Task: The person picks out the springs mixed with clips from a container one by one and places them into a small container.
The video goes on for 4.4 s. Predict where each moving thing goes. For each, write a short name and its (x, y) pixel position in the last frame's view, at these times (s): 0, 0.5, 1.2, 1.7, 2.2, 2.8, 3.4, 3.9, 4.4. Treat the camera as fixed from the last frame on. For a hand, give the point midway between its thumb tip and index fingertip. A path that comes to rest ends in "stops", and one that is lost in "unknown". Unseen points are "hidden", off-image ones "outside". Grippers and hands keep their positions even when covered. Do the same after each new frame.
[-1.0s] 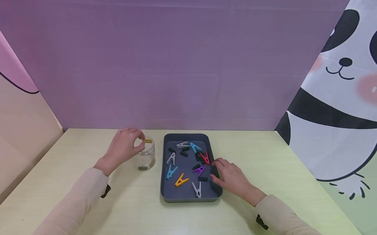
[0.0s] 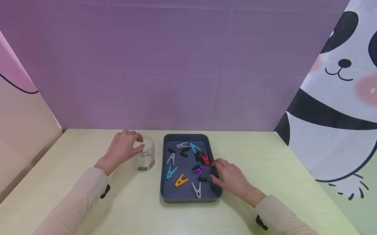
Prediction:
left hand: (151, 144) (151, 143) (159, 141) (174, 149) (186, 158) (196, 166) (201, 164) (204, 165) (204, 166)

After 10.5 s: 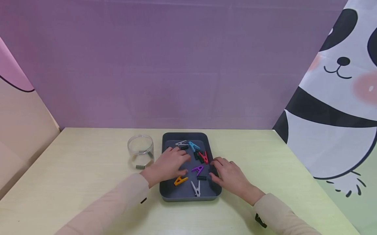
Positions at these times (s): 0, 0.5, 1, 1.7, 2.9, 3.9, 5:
small dark green spring: (201, 178) (201, 178) (201, 178) (202, 177) (202, 178) (186, 166) (154, 142)
left hand: (196, 165) (203, 170) (206, 173) (207, 175) (206, 176) (191, 165) (161, 142)

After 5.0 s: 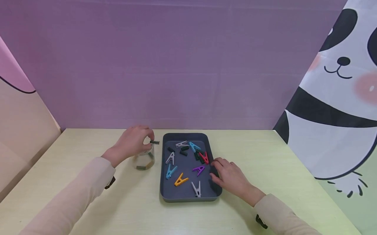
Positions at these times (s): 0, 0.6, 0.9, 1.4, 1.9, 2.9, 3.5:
small dark green spring: (154, 142) (146, 142) (145, 144) (144, 145) (142, 161) (142, 161) hidden
left hand: (161, 142) (153, 141) (151, 144) (152, 144) (154, 143) (165, 140) (180, 149)

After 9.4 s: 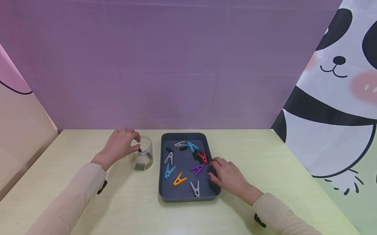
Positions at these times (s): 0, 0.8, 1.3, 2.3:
left hand: (148, 143) (150, 140) (160, 138) (181, 148)

